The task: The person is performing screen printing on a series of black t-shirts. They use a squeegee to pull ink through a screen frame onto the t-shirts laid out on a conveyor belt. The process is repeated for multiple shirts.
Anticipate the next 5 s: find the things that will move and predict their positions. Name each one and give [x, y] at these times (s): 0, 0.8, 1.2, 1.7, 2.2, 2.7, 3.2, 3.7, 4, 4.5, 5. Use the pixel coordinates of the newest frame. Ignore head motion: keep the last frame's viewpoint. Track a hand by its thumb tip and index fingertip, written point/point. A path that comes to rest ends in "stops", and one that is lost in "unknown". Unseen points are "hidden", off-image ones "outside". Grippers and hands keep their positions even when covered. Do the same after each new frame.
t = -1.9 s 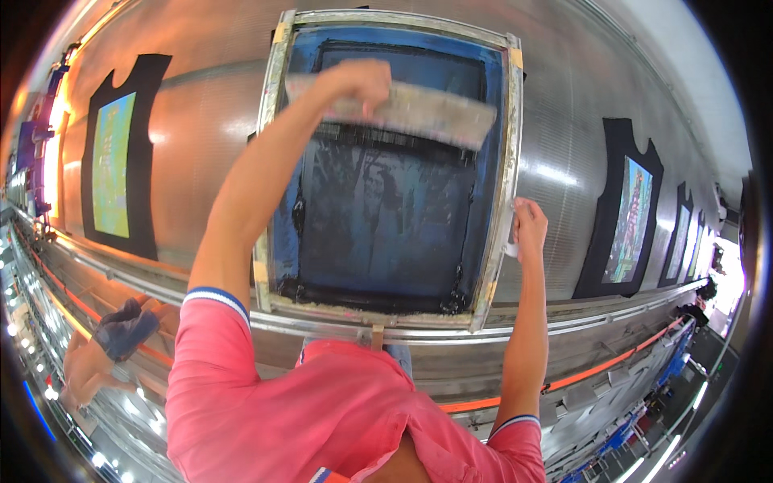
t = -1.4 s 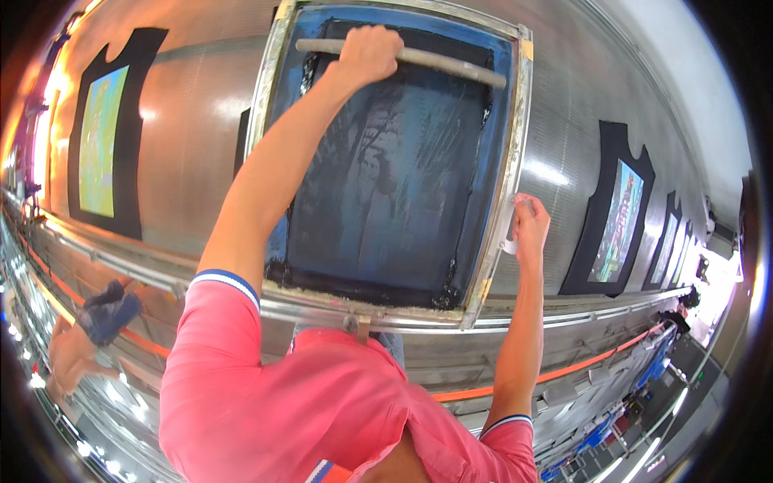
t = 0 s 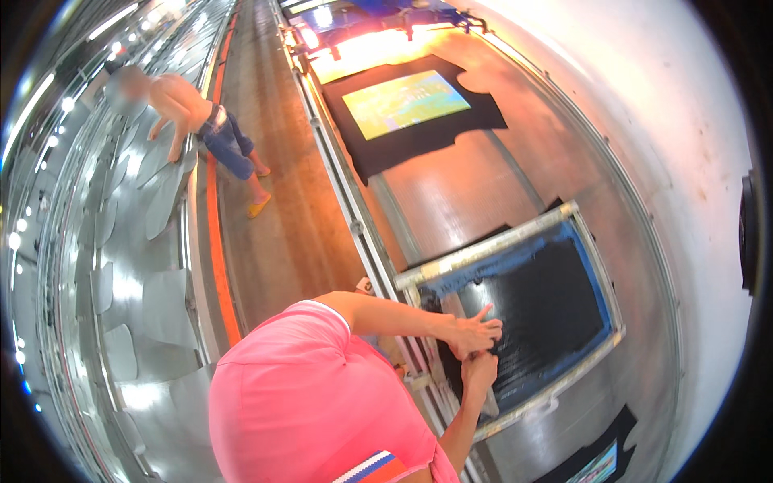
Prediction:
wooden squeegee: [471, 353] [432, 179] [415, 127] [506, 281] [493, 359] [472, 376] [458, 348] [451, 329] [446, 308] [445, 302] [445, 297]
screen printing frame with blue mesh: [522, 320] [522, 320] [522, 320] [522, 320] [522, 320] [515, 342] [504, 313] [480, 259] [478, 234] [472, 229] [472, 226]
left hand: [465, 352]/[481, 345] [280, 36]/[281, 39] [265, 48]/[264, 50] [333, 10]/[333, 9] [461, 344]/[474, 334] [463, 364]/[465, 364] [448, 341]/[452, 339] [443, 319]/[448, 315] [440, 302]/[447, 299] [440, 296]/[445, 293] [440, 292]/[444, 289]
right hand: [465, 356]/[475, 354] [399, 216]/[408, 224] [417, 128]/[423, 127] [495, 274]/[503, 276] [485, 346]/[490, 344] [547, 399]/[544, 403] [538, 369]/[535, 371] [518, 339]/[516, 338] [514, 329]/[512, 327] [513, 324]/[510, 321] [514, 321]/[510, 318]

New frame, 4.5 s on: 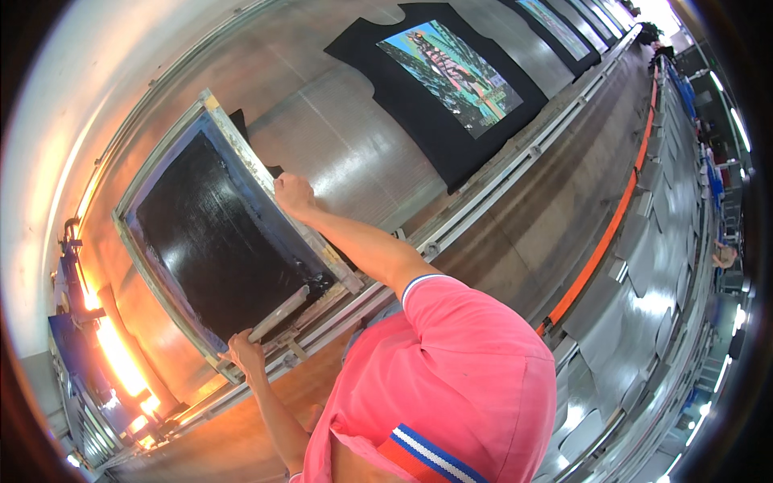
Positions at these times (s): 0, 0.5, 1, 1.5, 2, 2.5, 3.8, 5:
wooden squeegee: [268, 322] [260, 325] [267, 350] [266, 365] [267, 384] [261, 371] [273, 287] [201, 179]
screen printing frame with blue mesh: [223, 235] [220, 238] [230, 268] [226, 274] [222, 285] [223, 279] [233, 229] [272, 247]
left hand: [257, 339]/[251, 331] [249, 343]/[246, 334] [256, 363]/[251, 357] [253, 379]/[247, 368] [255, 393]/[247, 385] [250, 383]/[245, 373] [256, 310]/[256, 301] [183, 211]/[181, 207]
right hand: [278, 181]/[279, 185] [270, 182]/[272, 188] [271, 224]/[273, 226] [265, 238]/[269, 240] [263, 259]/[265, 253] [260, 242]/[265, 242] [282, 181]/[283, 179] [237, 148]/[238, 137]

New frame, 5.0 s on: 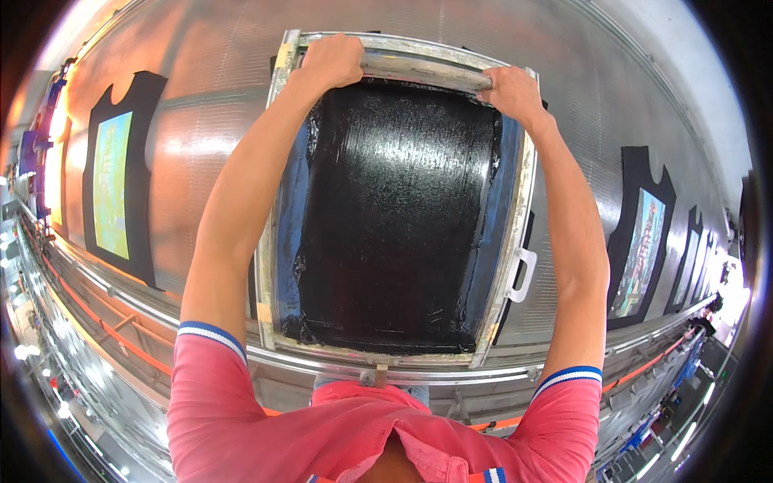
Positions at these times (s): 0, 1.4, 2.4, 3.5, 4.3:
wooden squeegee: [411, 70] [385, 269] [380, 215] hidden [360, 333]
left hand: [348, 71]/[348, 64] [315, 264]/[314, 244] [321, 215]/[335, 200] [340, 65]/[338, 61] [317, 329]/[325, 320]
right hand: [480, 97]/[489, 89] [440, 285]/[451, 265] [454, 228]/[452, 222] [475, 92]/[480, 81] [427, 342]/[420, 332]

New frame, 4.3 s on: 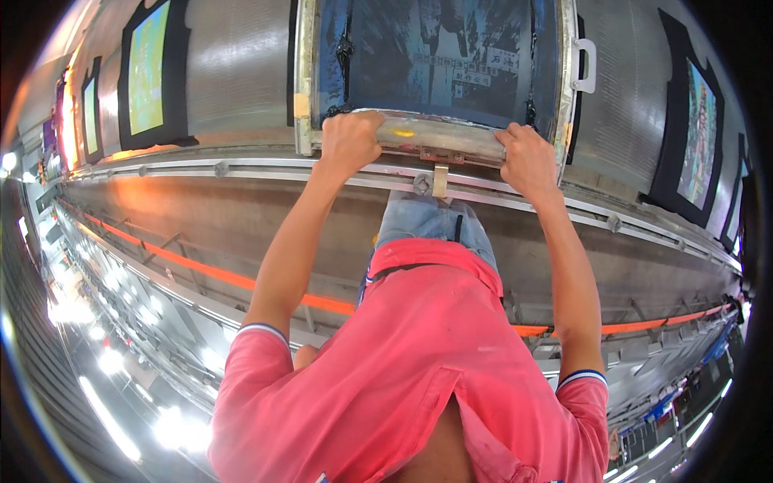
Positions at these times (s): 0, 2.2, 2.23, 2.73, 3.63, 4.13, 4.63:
wooden squeegee: [425, 134] [450, 64] [450, 51] outside [450, 77] [448, 79] [412, 80]
screen printing frame with blue mesh: [435, 42] [452, 21] [454, 23] [458, 26] outside outside outside
left hand: [369, 132]/[379, 119] [434, 58]/[434, 50] [428, 52]/[429, 45] outside [440, 88]/[448, 61] [443, 92]/[450, 69] [387, 88]/[407, 72]
right hand: [511, 152]/[501, 136] [576, 45]/[586, 44] [574, 51]/[582, 50] [602, 49]/[602, 49] outside outside outside

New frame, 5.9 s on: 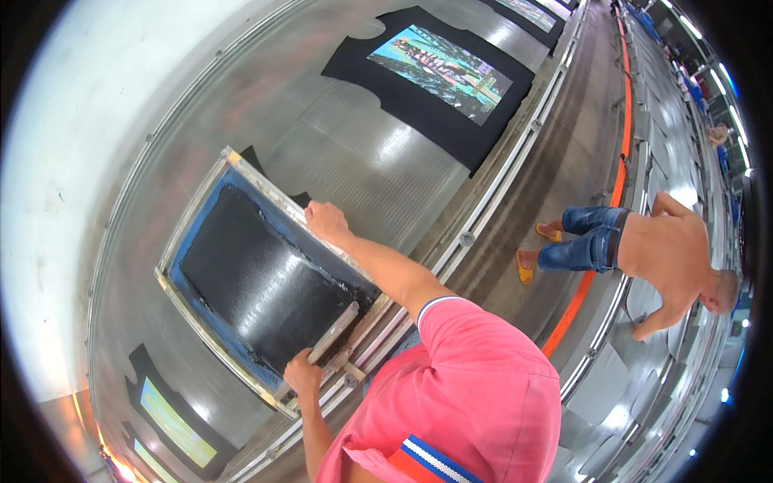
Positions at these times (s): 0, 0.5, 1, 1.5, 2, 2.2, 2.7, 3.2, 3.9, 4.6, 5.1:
wooden squeegee: [320, 347] [316, 366] [316, 370] [323, 342] [346, 315] [328, 319] [334, 327] [243, 208] [305, 279] [344, 301] [224, 198]
screen printing frame with blue mesh: [266, 284] [261, 294] [261, 303] [273, 275] [299, 244] [302, 255] [310, 250] [313, 273] stops
left hand: [310, 363]/[310, 349] [303, 383]/[304, 368] [303, 385]/[303, 373] [312, 358]/[313, 345] [333, 340]/[326, 321] [315, 334]/[318, 322] [323, 340]/[322, 330] [234, 233]/[223, 233] [283, 314]/[283, 304] [325, 339]/[315, 333] [209, 231]/[203, 232]
right hand: [307, 211]/[311, 212] [301, 235]/[298, 236] [298, 242]/[296, 240] [312, 212]/[311, 212] [353, 161]/[353, 160] [349, 165]/[348, 163] [365, 164]/[365, 162] [278, 171]/[273, 162] [340, 232]/[334, 233] [379, 272]/[372, 258] [259, 163]/[251, 155]

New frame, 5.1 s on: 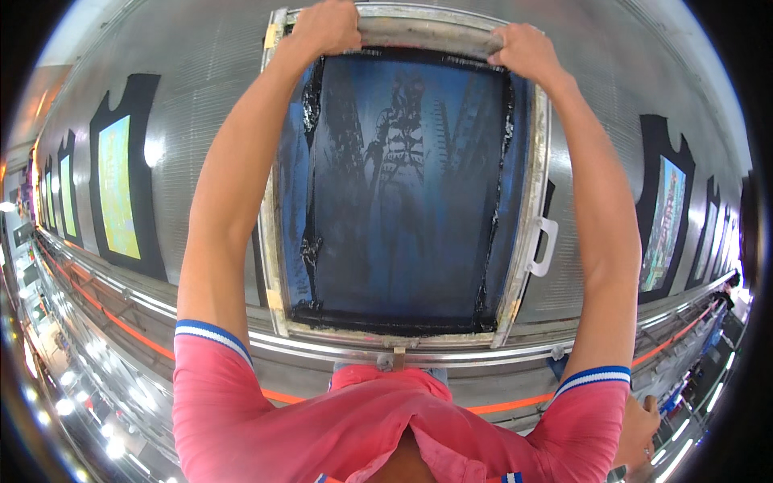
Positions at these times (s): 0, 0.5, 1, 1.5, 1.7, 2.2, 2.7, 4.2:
wooden squeegee: [417, 34] [398, 161] [384, 321] [402, 98] [397, 124] [386, 187] [382, 276] [378, 318]
left hand: [355, 39]/[345, 30] [333, 165]/[339, 154] [334, 318]/[343, 307] [337, 104]/[335, 89] [321, 39]/[316, 39] [332, 191]/[341, 174] [326, 273]/[340, 259] [331, 316]/[328, 305]
right hand: [494, 61]/[493, 43] [477, 172]/[472, 163] [441, 328]/[435, 318] [486, 114]/[481, 98] [482, 55]/[483, 43] [478, 199]/[461, 184] [452, 290]/[441, 273] [436, 331]/[436, 318]

